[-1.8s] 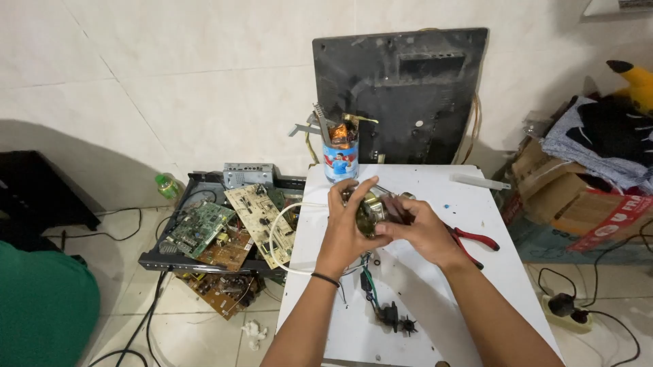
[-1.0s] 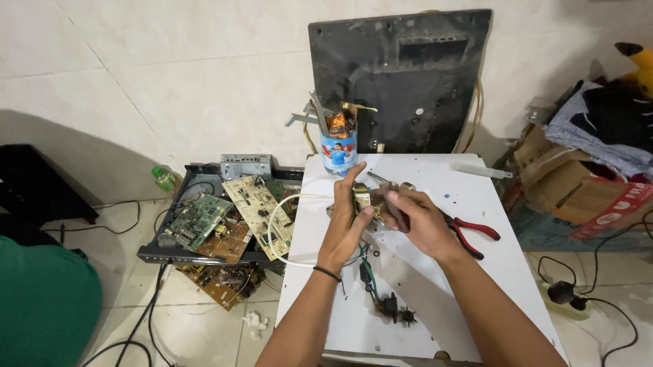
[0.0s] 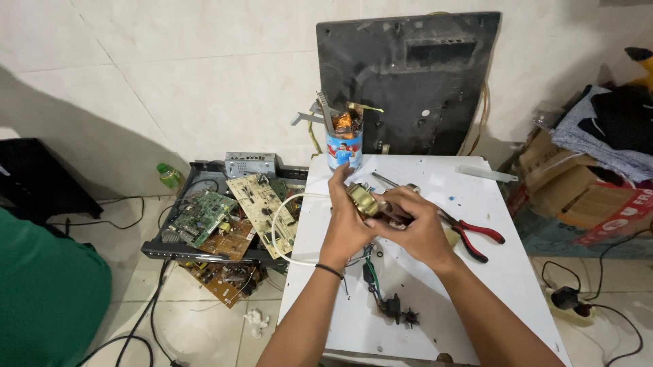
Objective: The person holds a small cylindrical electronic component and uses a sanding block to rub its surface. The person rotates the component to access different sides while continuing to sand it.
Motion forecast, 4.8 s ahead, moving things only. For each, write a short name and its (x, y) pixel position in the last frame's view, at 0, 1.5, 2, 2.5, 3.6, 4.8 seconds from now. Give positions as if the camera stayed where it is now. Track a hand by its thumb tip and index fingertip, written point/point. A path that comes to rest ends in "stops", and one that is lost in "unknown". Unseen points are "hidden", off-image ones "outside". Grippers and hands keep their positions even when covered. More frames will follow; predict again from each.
round brass-coloured metal motor housing: (363, 201) (362, 200) (361, 199) (365, 204) (377, 217) (363, 205)
folded reddish-brown sandpaper: (396, 209) (389, 207) (395, 205) (387, 214) (384, 213) (393, 207)
left hand: (384, 226)/(347, 165) (378, 215)/(358, 177) (380, 214)/(360, 178) (387, 223)/(367, 180) (393, 241)/(376, 172) (384, 215)/(367, 170)
right hand: (370, 219)/(372, 195) (396, 187)/(376, 193) (397, 185)/(382, 199) (384, 198)/(382, 199) (377, 196)/(374, 182) (399, 186)/(388, 182)

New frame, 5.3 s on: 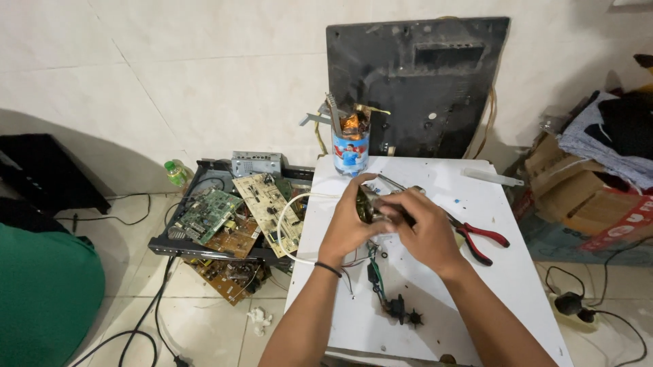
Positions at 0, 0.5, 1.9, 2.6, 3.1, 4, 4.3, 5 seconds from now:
round brass-coloured metal motor housing: (366, 205) (368, 209) (361, 205) (361, 204) (384, 217) (388, 213) (382, 209) (369, 206)
folded reddish-brown sandpaper: (389, 212) (393, 216) (394, 213) (392, 205) (394, 213) (409, 204) (400, 204) (391, 202)
left hand: (402, 228)/(374, 176) (385, 233)/(377, 193) (382, 221)/(356, 186) (381, 219)/(354, 176) (408, 237)/(389, 199) (410, 230)/(389, 188) (398, 221)/(387, 190) (382, 212)/(370, 189)
right hand: (387, 209)/(380, 202) (383, 214)/(379, 210) (383, 209)/(388, 205) (396, 197)/(390, 198) (396, 196)/(401, 203) (418, 186)/(416, 196) (400, 192)/(401, 203) (409, 194)/(405, 197)

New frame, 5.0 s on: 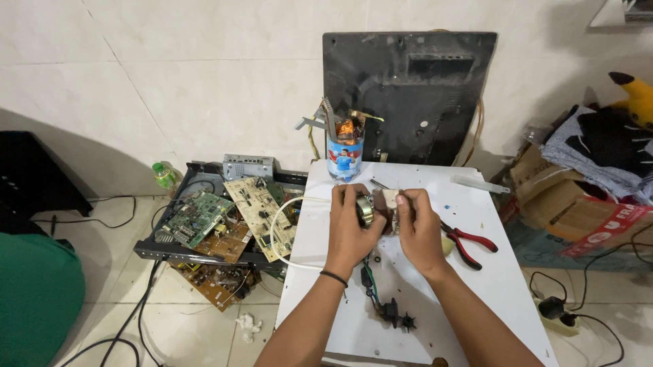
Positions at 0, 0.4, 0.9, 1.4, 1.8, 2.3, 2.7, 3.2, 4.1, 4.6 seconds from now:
folded reddish-brown sandpaper: (386, 207) (385, 205) (388, 203) (394, 199) (397, 208) (397, 217) (393, 218) (391, 224) (390, 229) (396, 232)
left hand: (377, 216)/(366, 193) (376, 217)/(367, 195) (374, 213)/(362, 197) (373, 208)/(362, 193) (379, 221)/(373, 199) (379, 224)/(374, 205) (373, 212)/(370, 201) (376, 214)/(376, 209) stops
right hand: (404, 199)/(400, 202) (389, 205)/(388, 209) (387, 201)/(387, 212) (400, 208)/(400, 183) (399, 209)/(396, 185) (399, 200)/(405, 206) (389, 204)/(390, 197) (389, 208)/(385, 189) (388, 215)/(383, 204) (395, 209)/(391, 206)

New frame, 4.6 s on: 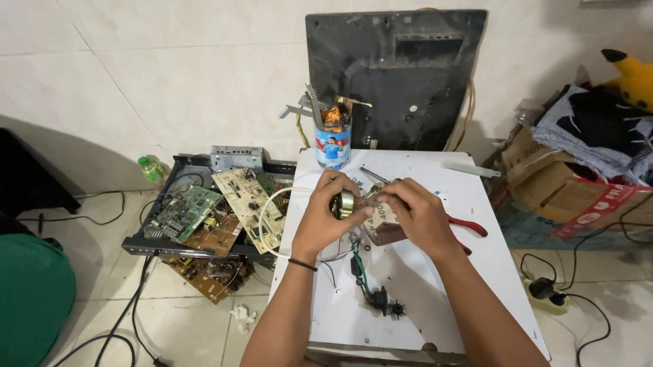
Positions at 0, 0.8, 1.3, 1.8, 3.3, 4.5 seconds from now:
round brass-coloured metal motor housing: (345, 204) (343, 199) (360, 205) (362, 212) (360, 211) (360, 204)
folded reddish-brown sandpaper: (385, 220) (388, 210) (383, 217) (377, 221) (370, 226) (377, 240)
left hand: (371, 210)/(358, 196) (378, 224)/(350, 170) (374, 227)/(365, 182) (380, 235)/(372, 176) (369, 239)/(363, 167) (362, 233)/(363, 168)
right hand: (383, 197)/(379, 194) (384, 191)/(388, 187) (371, 199)/(372, 196) (370, 195)/(379, 203) (363, 202)/(375, 214) (357, 222)/(368, 200)

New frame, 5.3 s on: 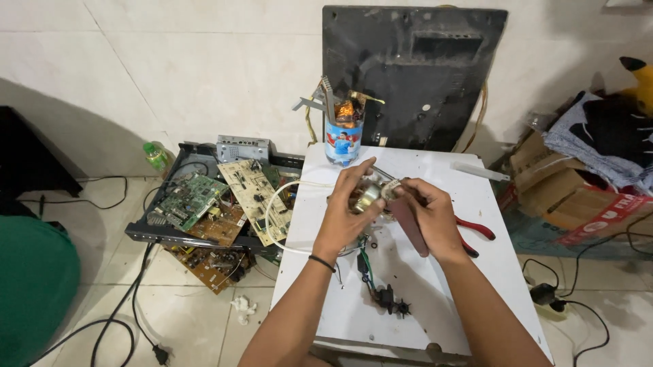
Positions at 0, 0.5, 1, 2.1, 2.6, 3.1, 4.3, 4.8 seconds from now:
round brass-coloured metal motor housing: (367, 198) (370, 211) (366, 196) (361, 196) (360, 195) (362, 199) (358, 203) (353, 199)
folded reddish-brown sandpaper: (404, 216) (398, 224) (384, 245) (386, 241) (386, 242) (389, 235) (407, 226) (399, 228)
left hand: (383, 200)/(374, 159) (365, 189)/(387, 182) (344, 188)/(368, 177) (345, 186)/(367, 176) (344, 186)/(365, 178) (345, 186)/(365, 178) (343, 183)/(371, 179) (336, 178)/(357, 179)
right hand: (396, 187)/(391, 188) (385, 195)/(385, 192) (369, 215)/(377, 212) (369, 206)/(378, 209) (368, 214)/(378, 215) (372, 202)/(381, 207) (392, 188)/(395, 200) (387, 193)/(384, 199)

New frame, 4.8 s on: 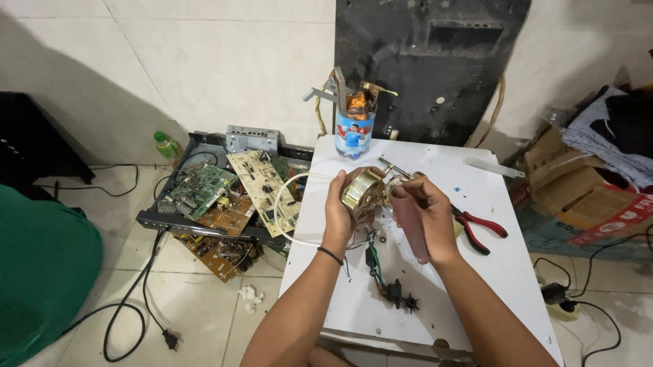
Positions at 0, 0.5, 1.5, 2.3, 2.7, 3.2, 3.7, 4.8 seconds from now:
round brass-coloured metal motor housing: (362, 192) (358, 187) (374, 189) (378, 190) (381, 193) (384, 198) (383, 199) (378, 193)
folded reddish-brown sandpaper: (409, 222) (407, 223) (396, 232) (404, 236) (408, 232) (410, 233) (409, 234) (420, 222)
left hand: (346, 170)/(366, 171) (346, 160)/(350, 157) (374, 191)/(383, 163) (363, 187)/(384, 168) (376, 200)/(392, 181) (377, 206)/(395, 183) (378, 204)/(397, 184) (368, 187)/(382, 161)
right hand: (398, 186)/(395, 192) (395, 187)/(391, 189) (382, 201)/(385, 196) (384, 201)/(390, 201) (392, 193)/(403, 203) (393, 196)/(403, 203) (394, 195)/(405, 208) (406, 180)/(405, 197)

